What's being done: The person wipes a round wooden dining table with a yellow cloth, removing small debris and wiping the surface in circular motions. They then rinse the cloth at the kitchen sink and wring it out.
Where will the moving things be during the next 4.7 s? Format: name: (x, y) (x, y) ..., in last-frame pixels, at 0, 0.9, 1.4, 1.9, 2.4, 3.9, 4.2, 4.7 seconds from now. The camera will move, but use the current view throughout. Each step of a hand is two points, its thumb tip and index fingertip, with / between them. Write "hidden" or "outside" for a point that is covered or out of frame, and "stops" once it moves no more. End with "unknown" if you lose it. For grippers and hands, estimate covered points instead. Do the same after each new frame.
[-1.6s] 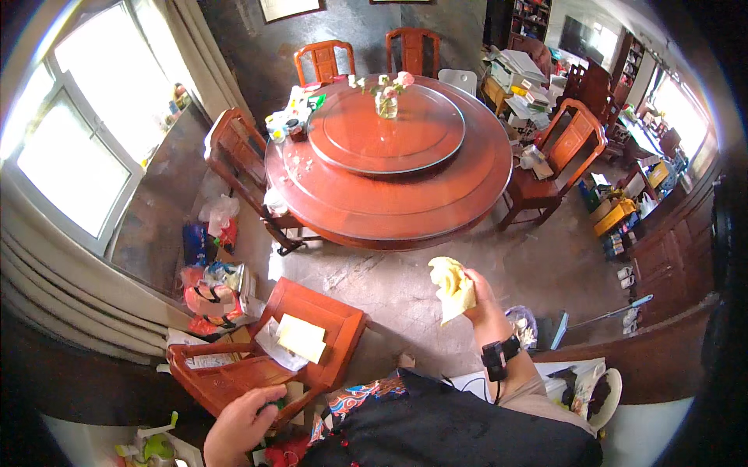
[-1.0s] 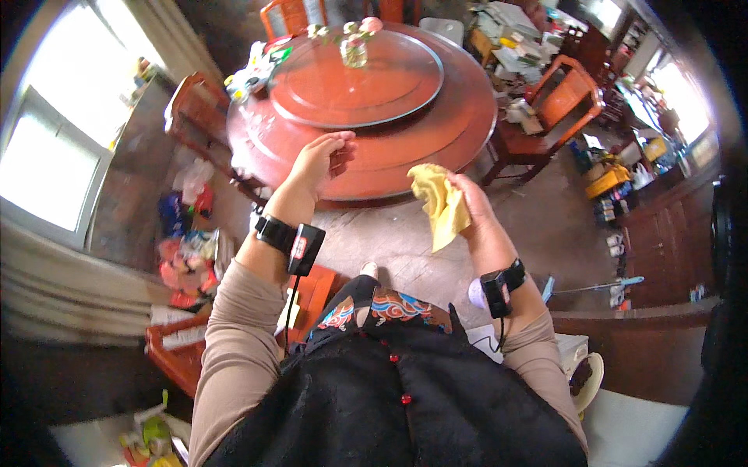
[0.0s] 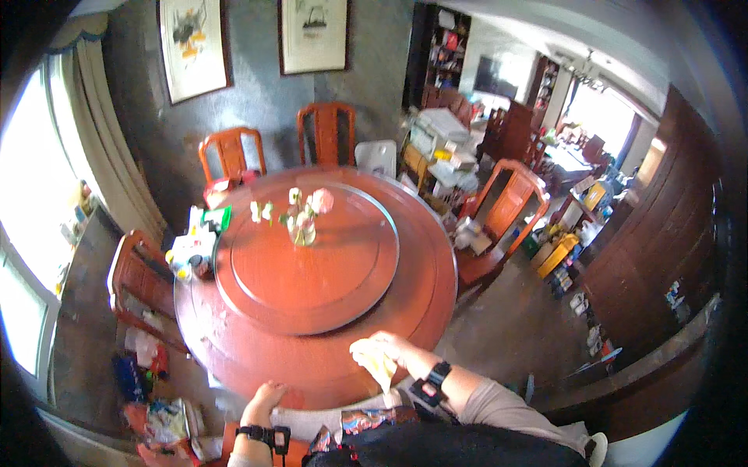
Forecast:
yellow cloth: (376, 362) (369, 362) (350, 363) (329, 340) (330, 343) (266, 312) (255, 327) (235, 344)
left hand: (286, 396)/(284, 387) (283, 407)/(280, 405) (282, 398)/(262, 381) (282, 403)/(275, 385) (286, 403)/(281, 385) (223, 369)/(230, 369) (225, 366)/(230, 365) (223, 364)/(226, 359)
right hand: (369, 341)/(364, 346) (364, 377)/(353, 360) (342, 369)/(329, 353) (326, 356)/(310, 345) (327, 356)/(312, 335) (271, 330)/(267, 322) (255, 335)/(256, 331) (240, 352)/(233, 345)

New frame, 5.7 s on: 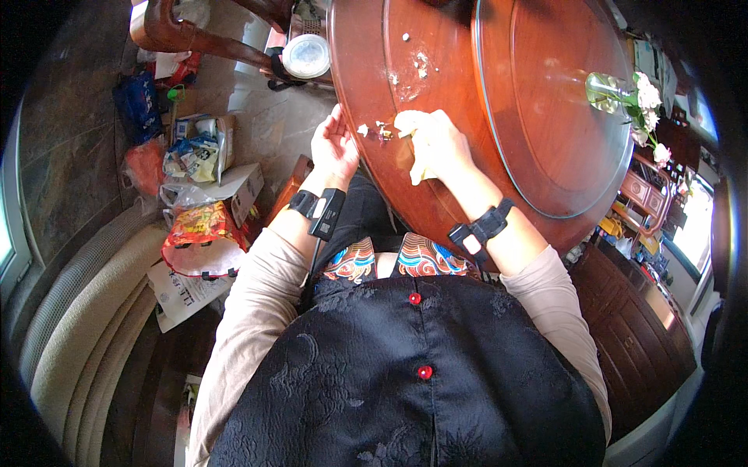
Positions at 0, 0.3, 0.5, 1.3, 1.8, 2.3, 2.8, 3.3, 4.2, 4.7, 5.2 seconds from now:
yellow cloth: (413, 134) (377, 141) (365, 147) (439, 123) (410, 92) (426, 50) (385, 71) (391, 91) (375, 118) (349, 130) (366, 133)
small food scraps: (400, 98) (409, 81) (411, 76) (413, 76) (399, 80) (391, 90) (391, 108) (385, 111) (349, 124) (343, 122) (338, 120)
left hand: (327, 116)/(339, 105) (327, 118)/(338, 105) (329, 119)/(341, 107) (325, 114)/(337, 103) (320, 101)/(332, 90) (323, 103)/(333, 92) stops
right hand: (412, 135)/(401, 124) (377, 149)/(366, 127) (359, 146)/(351, 124) (438, 105)/(427, 91) (403, 98)/(405, 79) (406, 68)/(414, 43) (395, 75)/(385, 72) (395, 91)/(384, 82) (372, 102)/(364, 103) (346, 118)/(349, 110) (367, 118)/(363, 110)

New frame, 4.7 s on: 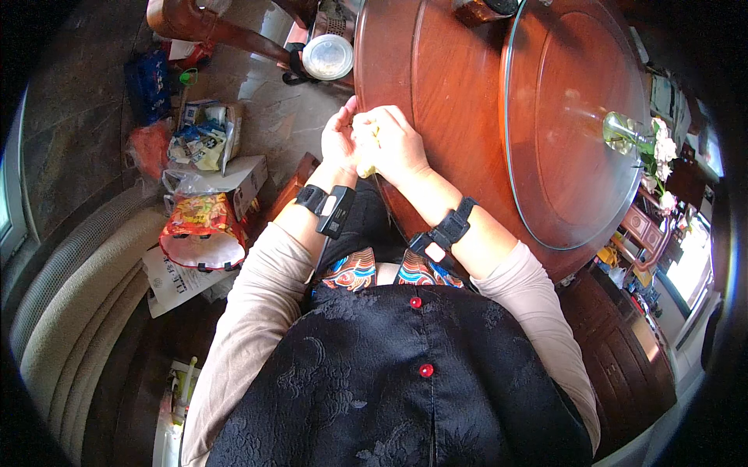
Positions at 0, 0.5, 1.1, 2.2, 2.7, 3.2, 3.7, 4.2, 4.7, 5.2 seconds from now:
yellow cloth: (366, 142) (383, 149) (369, 135) (391, 108) (415, 187) (449, 146) (402, 79) (380, 50) (442, 183) (404, 115)
small food scraps: (359, 131) (353, 128) hidden (356, 130) (364, 163) (359, 153) (351, 126) (352, 126) (360, 147) (348, 144)
left hand: (343, 110)/(355, 99) (341, 112)/(355, 103) (338, 114)/(352, 104) (339, 116)/(353, 106) (353, 147)/(364, 144) (349, 140)/(360, 135) (337, 115)/(349, 105) (342, 114)/(353, 104) (347, 132)/(361, 125) (340, 127)/(352, 121)
right hand: (364, 130)/(368, 122) (386, 134)/(382, 125) (376, 130)/(370, 115) (379, 119)/(360, 111) (397, 211)/(389, 206) (444, 146)/(437, 139) (394, 90)/(384, 78) (371, 64)/(356, 49) (432, 203)/(419, 198) (393, 134)/(387, 118)

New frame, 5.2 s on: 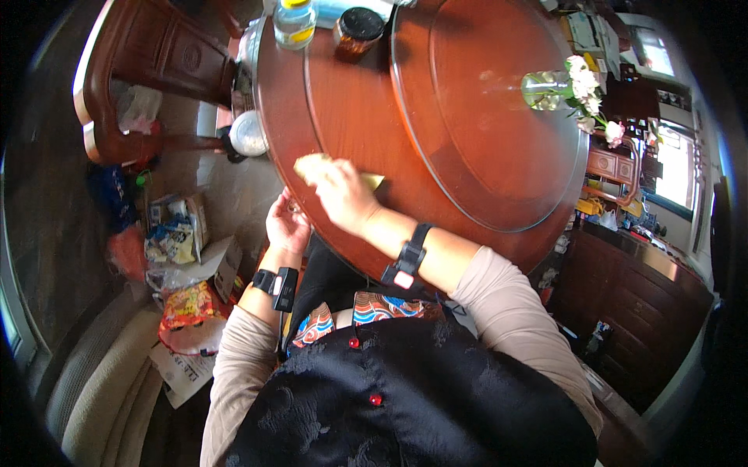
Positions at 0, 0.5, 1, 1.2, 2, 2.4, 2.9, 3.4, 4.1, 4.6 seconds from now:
yellow cloth: (321, 170) (397, 163) (381, 106) (333, 146) (299, 133) (298, 144) (320, 193) (302, 210) (496, 303) (492, 357)
small food scraps: (293, 208) (282, 192) (281, 194) (283, 194) (286, 192) (290, 198) (305, 220) (348, 229) (428, 246) (520, 315)
left hand: (279, 196)/(288, 188) (268, 182)/(275, 173) (271, 184)/(276, 176) (272, 183)/(279, 174) (272, 183)/(279, 172) (276, 190)/(285, 179) (289, 206)/(296, 199) (283, 209)/(289, 201) (432, 229)/(441, 232) (527, 307)/(527, 311)
right hand: (318, 191)/(307, 179) (386, 183)/(393, 151) (354, 122)/(364, 95) (321, 159)/(312, 143) (293, 151)/(273, 151) (293, 166)/(271, 162) (310, 212)/(296, 204) (307, 240)/(287, 229) (499, 301)/(504, 287) (497, 358)/(501, 349)

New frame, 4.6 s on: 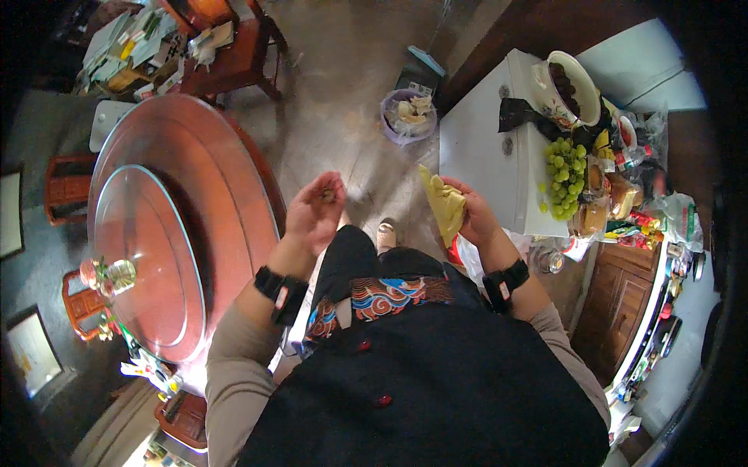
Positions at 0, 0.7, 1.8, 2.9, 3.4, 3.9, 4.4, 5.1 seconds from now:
yellow cloth: (444, 205) (475, 154) (416, 93) (427, 96) (429, 101) (432, 92) (408, 97) (211, 326)
small food scraps: (328, 195) (408, 108) hidden hidden hidden hidden hidden hidden
left hand: (315, 182)/(325, 176) (402, 97)/(410, 96) (387, 67)/(414, 83) (408, 93)/(403, 97) (392, 106)/(393, 110) (324, 170)/(329, 171) (268, 306)/(272, 299) (225, 362)/(226, 348)
right hand: (450, 195)/(437, 179) (483, 148)/(471, 139) (426, 88)/(422, 78) (434, 90)/(430, 98) (430, 96)/(427, 106) (442, 95)/(443, 102) (411, 80)/(418, 91) (188, 294)/(196, 307)

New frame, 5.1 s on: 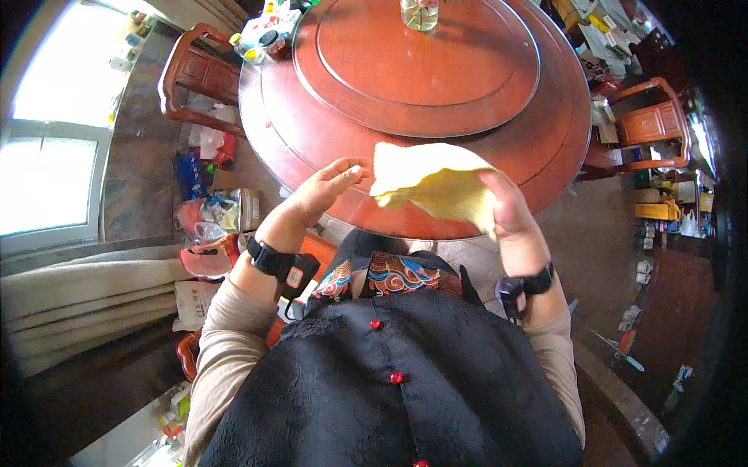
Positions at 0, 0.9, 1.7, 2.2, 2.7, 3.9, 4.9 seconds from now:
yellow cloth: (435, 183) (295, 148) (289, 147) (277, 116) (288, 99) (314, 87) (316, 94)
left hand: (355, 171)/(363, 165) (264, 145)/(265, 149) (287, 149)/(299, 141) (281, 124)/(288, 124) (285, 102)/(290, 95) (308, 89)/(316, 80) (313, 84)/(320, 84)
right hand: (491, 174)/(460, 167) (309, 142)/(305, 143) (311, 142)/(310, 142) (320, 132)/(319, 132) (324, 132)/(323, 131) (352, 144)/(350, 143) (360, 148)/(358, 146)

